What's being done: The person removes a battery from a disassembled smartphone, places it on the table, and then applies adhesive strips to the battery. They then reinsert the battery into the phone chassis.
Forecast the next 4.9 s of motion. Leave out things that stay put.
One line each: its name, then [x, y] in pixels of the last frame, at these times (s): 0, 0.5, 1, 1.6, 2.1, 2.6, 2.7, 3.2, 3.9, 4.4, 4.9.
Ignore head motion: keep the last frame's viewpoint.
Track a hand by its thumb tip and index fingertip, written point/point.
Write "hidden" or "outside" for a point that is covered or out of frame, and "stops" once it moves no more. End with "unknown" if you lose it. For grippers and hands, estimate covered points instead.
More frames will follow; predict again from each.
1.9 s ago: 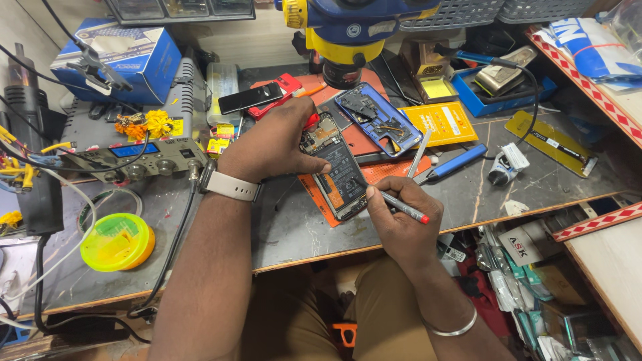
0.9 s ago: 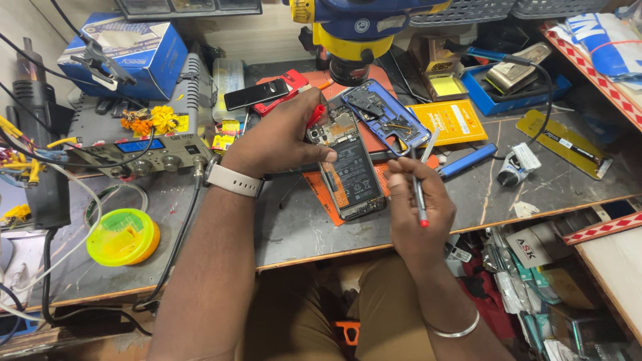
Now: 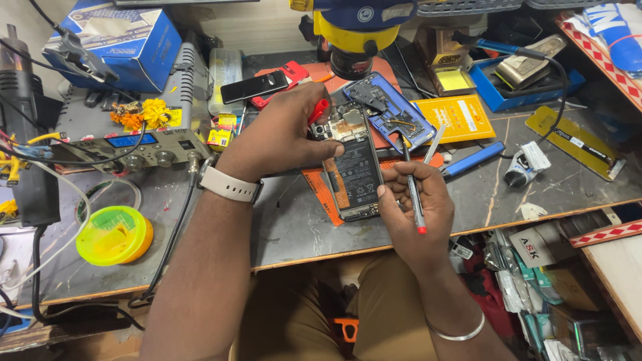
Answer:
open smartphone chassis: [350, 162] [342, 167] stops
grey marker pen with red end: [414, 193] [407, 185] [415, 194] [412, 188] [415, 186] [409, 185] [412, 189] [413, 231] [403, 230] [405, 229] [409, 227]
left hand: [339, 152]/[318, 123] [330, 159]/[307, 125] [327, 166]/[308, 125] [331, 161]/[309, 127] stops
right hand: [383, 191]/[398, 167] [378, 185]/[392, 162] [379, 190]/[398, 166] [378, 187]/[397, 163] [378, 188]/[398, 161] [377, 183]/[393, 160] [388, 183]/[394, 165] [388, 216]/[393, 213] [379, 219]/[383, 216] [381, 216]/[385, 213] [384, 214]/[388, 212]

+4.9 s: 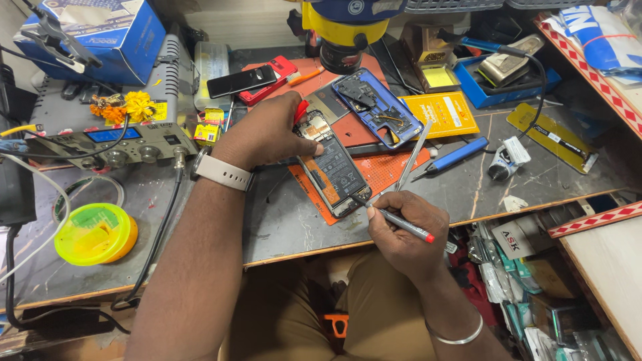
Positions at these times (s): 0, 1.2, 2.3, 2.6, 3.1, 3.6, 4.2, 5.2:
open smartphone chassis: [331, 163] [331, 164] [333, 178] [333, 178] [333, 178] [327, 164] [338, 155] [333, 139]
grey marker pen with red end: [397, 221] [398, 219] [408, 175] [392, 171] [383, 161] [448, 105] [457, 123] [457, 123]
red marker cap: [301, 110] [300, 110] [323, 132] [331, 139] [343, 135] [441, 91] stops
left hand: [320, 156]/[299, 120] [320, 156]/[300, 118] [321, 140]/[312, 133] [332, 152]/[329, 140] [335, 138]/[335, 120] [319, 125]/[290, 128] [329, 144]/[324, 104] [329, 109]/[330, 105]
right hand: [373, 208]/[377, 206] [377, 205]/[383, 204] [398, 173]/[402, 165] [376, 168]/[380, 159] [369, 158]/[374, 148] [394, 161]/[414, 119] [353, 139]/[355, 125] [316, 172]/[326, 143]

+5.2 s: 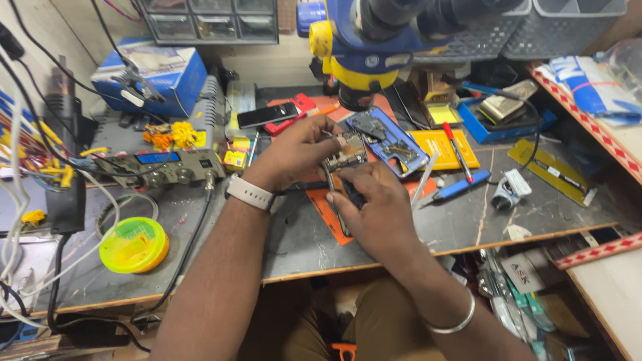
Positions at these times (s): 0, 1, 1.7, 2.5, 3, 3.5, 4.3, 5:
open smartphone chassis: [348, 168] [343, 169] [349, 182] [340, 181] stops
black phone battery: [350, 189] hidden [380, 205] [373, 198] [387, 206] [390, 205] [400, 226] [400, 226]
thin roll of adhesive tape: [127, 214] [127, 214] [127, 214] [127, 214] hidden hidden [325, 304] [314, 268]
left hand: [344, 143]/[345, 139] [340, 148]/[344, 138] [334, 148]/[334, 139] [299, 123]/[291, 113] [178, 192]/[175, 193] [187, 180]/[174, 185] [321, 360]/[328, 330] [346, 341]/[338, 322]
right hand: [332, 197]/[342, 172] [339, 180]/[347, 178] [406, 181]/[417, 167] [358, 210]/[385, 188] [374, 210]/[396, 200] [382, 209]/[399, 201] [349, 357]/[340, 350] [384, 315]/[388, 285]

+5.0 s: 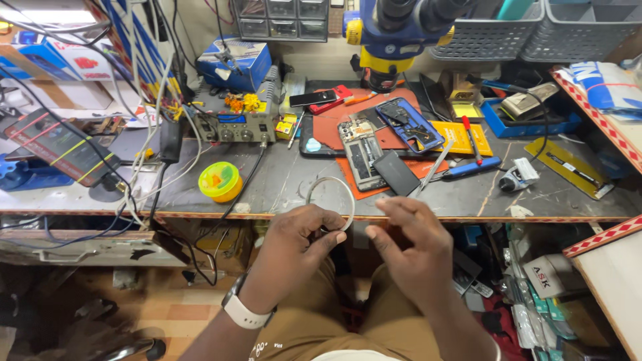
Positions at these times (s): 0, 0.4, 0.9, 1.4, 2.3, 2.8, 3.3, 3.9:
thin roll of adhesive tape: [330, 204] [351, 219] [352, 214] [350, 218] [340, 225] [339, 227] [303, 182] [347, 226]
left hand: [342, 237]/[339, 225] [354, 245]/[353, 235] [359, 240]/[357, 230] [359, 241]/[355, 227] [347, 229]/[350, 221] [350, 230]/[353, 225] [313, 189]/[310, 181] [345, 233]/[339, 212]
right hand: [374, 230]/[379, 207] [379, 234]/[368, 224] [372, 237]/[376, 227] [374, 230]/[376, 223] [362, 230]/[392, 233] [360, 241]/[376, 253] [360, 293]/[385, 282] [372, 222]/[384, 187]

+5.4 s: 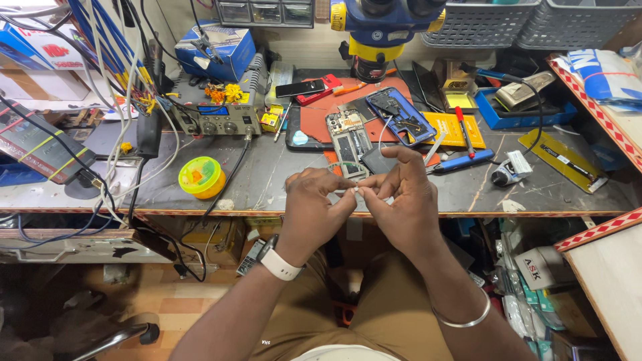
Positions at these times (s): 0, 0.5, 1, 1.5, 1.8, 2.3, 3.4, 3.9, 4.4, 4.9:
thin roll of adhesive tape: [346, 180] [302, 142] [314, 171] [322, 186] [322, 189] [322, 202] [331, 201] [323, 184] [328, 174] [331, 184]
white adhesive strip: [383, 132] [355, 183] [375, 132] [354, 134] [343, 150] [358, 143] [371, 146] [380, 153] [358, 149] [358, 160]
white adhesive strip: hidden hidden [405, 122] [384, 143] [379, 157] [400, 149] [406, 148] [413, 130] [373, 151] [392, 136]
left hand: [353, 195]/[350, 188] [313, 152]/[311, 151] [313, 188]/[318, 173] [331, 208]/[334, 193] [331, 208]/[332, 199] [331, 207]/[330, 201] [333, 206]/[332, 199] [329, 202]/[328, 194] [340, 201]/[339, 193] [339, 201]/[338, 193]
right hand: [360, 189]/[382, 151] [337, 235]/[365, 185] [344, 221]/[396, 137] [342, 198]/[367, 150] [344, 201]/[365, 164] [346, 200]/[377, 159] [362, 197]/[390, 161] [368, 210]/[403, 147] [344, 199]/[362, 167] [354, 201]/[381, 156]

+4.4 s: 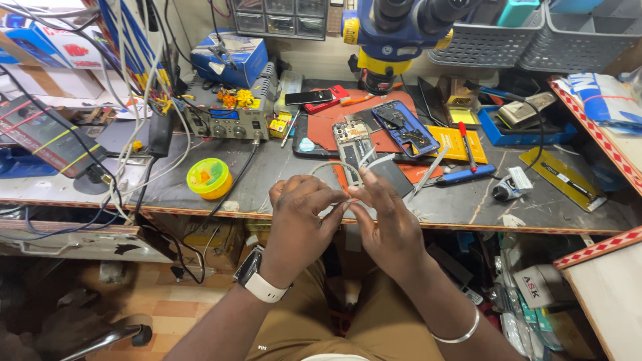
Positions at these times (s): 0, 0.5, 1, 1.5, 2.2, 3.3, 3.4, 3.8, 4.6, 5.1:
thin roll of adhesive tape: [335, 180] [337, 191] [332, 191] [330, 189] [329, 191] [322, 188] [319, 189] [323, 189] [271, 173] [273, 172]
white adhesive strip: [365, 157] [365, 168] [360, 173] hidden hidden hidden hidden hidden hidden hidden
white adhesive strip: [380, 160] [399, 147] [388, 139] [385, 138] [369, 160] [383, 146] [385, 146] [396, 148] [415, 151] [388, 160]
white adhesive strip: hidden hidden hidden hidden hidden hidden hidden hidden [380, 191] [367, 215]
left hand: [345, 208]/[345, 200] [344, 208]/[343, 200] [341, 209]/[337, 202] [342, 207]/[335, 204] [343, 206]/[337, 206] [344, 211]/[337, 206] [344, 211]/[337, 207] [344, 214]/[338, 209] [288, 179]/[280, 171] [351, 215]/[361, 200]
right hand: [350, 206]/[369, 174] [359, 208]/[387, 165] [350, 210]/[380, 159] [348, 206]/[377, 159] [354, 212]/[361, 181] [351, 210]/[375, 173] [353, 209]/[365, 184] [353, 212]/[367, 183] [386, 210]/[414, 167] [370, 230]/[388, 180]

